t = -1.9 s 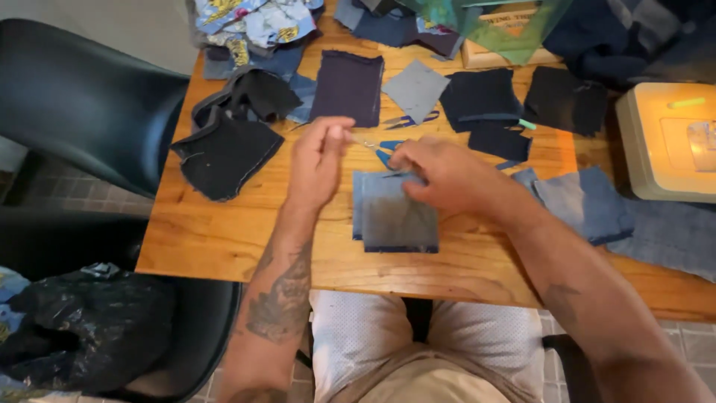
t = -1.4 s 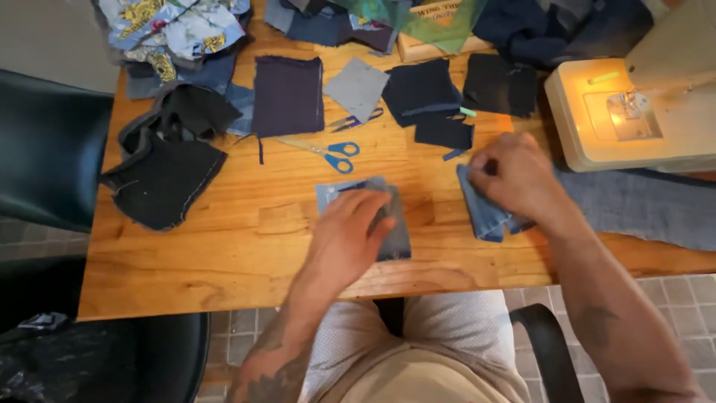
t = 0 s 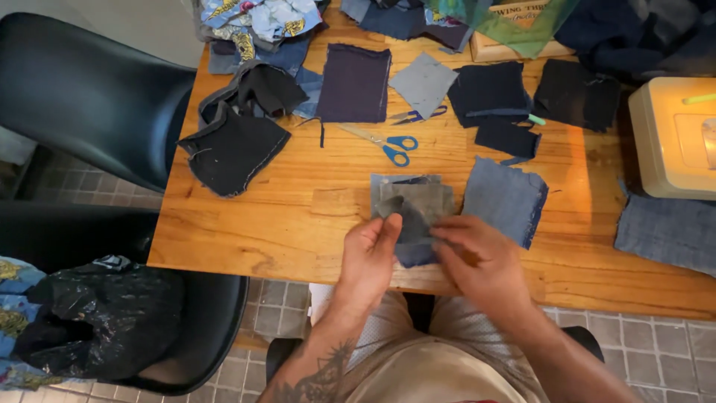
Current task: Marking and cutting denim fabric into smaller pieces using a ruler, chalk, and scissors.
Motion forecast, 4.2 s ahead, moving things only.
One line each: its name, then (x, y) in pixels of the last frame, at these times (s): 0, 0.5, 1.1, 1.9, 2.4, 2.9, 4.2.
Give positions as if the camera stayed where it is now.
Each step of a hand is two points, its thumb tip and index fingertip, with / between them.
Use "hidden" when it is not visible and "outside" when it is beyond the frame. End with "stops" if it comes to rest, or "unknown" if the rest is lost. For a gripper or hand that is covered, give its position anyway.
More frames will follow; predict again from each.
stack of denim squares: (407, 206) (407, 206) (407, 206) (412, 208) (414, 215) (392, 183) (375, 204)
faded grey-blue denim piece: (415, 224) (421, 235) (428, 217) hidden hidden hidden hidden
blue denim piece with jagged edge: (503, 201) (503, 201) (505, 198) (424, 222) (421, 219) hidden hidden
black and grey denim scrap: (238, 129) (238, 129) (238, 129) (238, 129) (215, 152) (220, 188) (230, 188)
two-tone seamed denim patch: (307, 92) (307, 92) (307, 92) (307, 92) (307, 92) (307, 92) (314, 136)
left hand: (397, 219)/(400, 243) (418, 234)/(412, 225) (413, 227)/(414, 207) (374, 184)/(369, 173) (243, 136)/(244, 98) (278, 186)/(268, 166) (297, 141)/(287, 108)
right hand: (437, 243)/(433, 233) (446, 240)/(460, 225) (517, 193)/(547, 186) (438, 217)/(456, 174) (426, 216)/(429, 189) (419, 231)/(405, 206) (393, 234)/(379, 224)

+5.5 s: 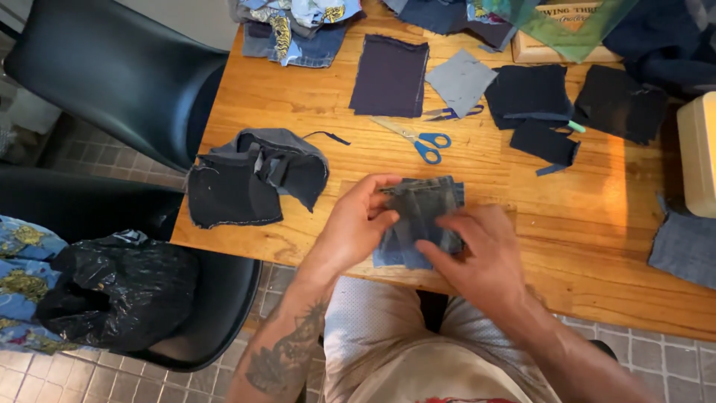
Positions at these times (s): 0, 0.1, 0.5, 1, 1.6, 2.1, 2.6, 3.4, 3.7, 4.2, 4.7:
stack of denim squares: (420, 224) (419, 222) (421, 224) (427, 228) (317, 86) (331, 75) (309, 77) stops
light blue tiger-print fabric: (296, 11) (296, 11) (296, 11) (296, 11) (296, 11) (296, 11) (296, 11) outside outside outside outside
left hand: (397, 216)/(402, 175) (402, 219)/(404, 175) (398, 219)/(398, 185) (412, 215)/(412, 197) (307, 77)/(312, 53) (324, 67)/(305, 22) (365, 83)/(355, 59) (345, 30)/outside outside (319, 5)/outside outside
right hand: (422, 239)/(440, 217) (412, 234)/(435, 213) (440, 221)/(444, 223) (423, 140)/(421, 127) (382, 134)/(374, 110) (388, 137)/(385, 107) (440, 110)/(442, 98) (470, 120)/(470, 114) (444, 100)/(444, 98) (374, 30)/(371, 36) (358, 8)/outside

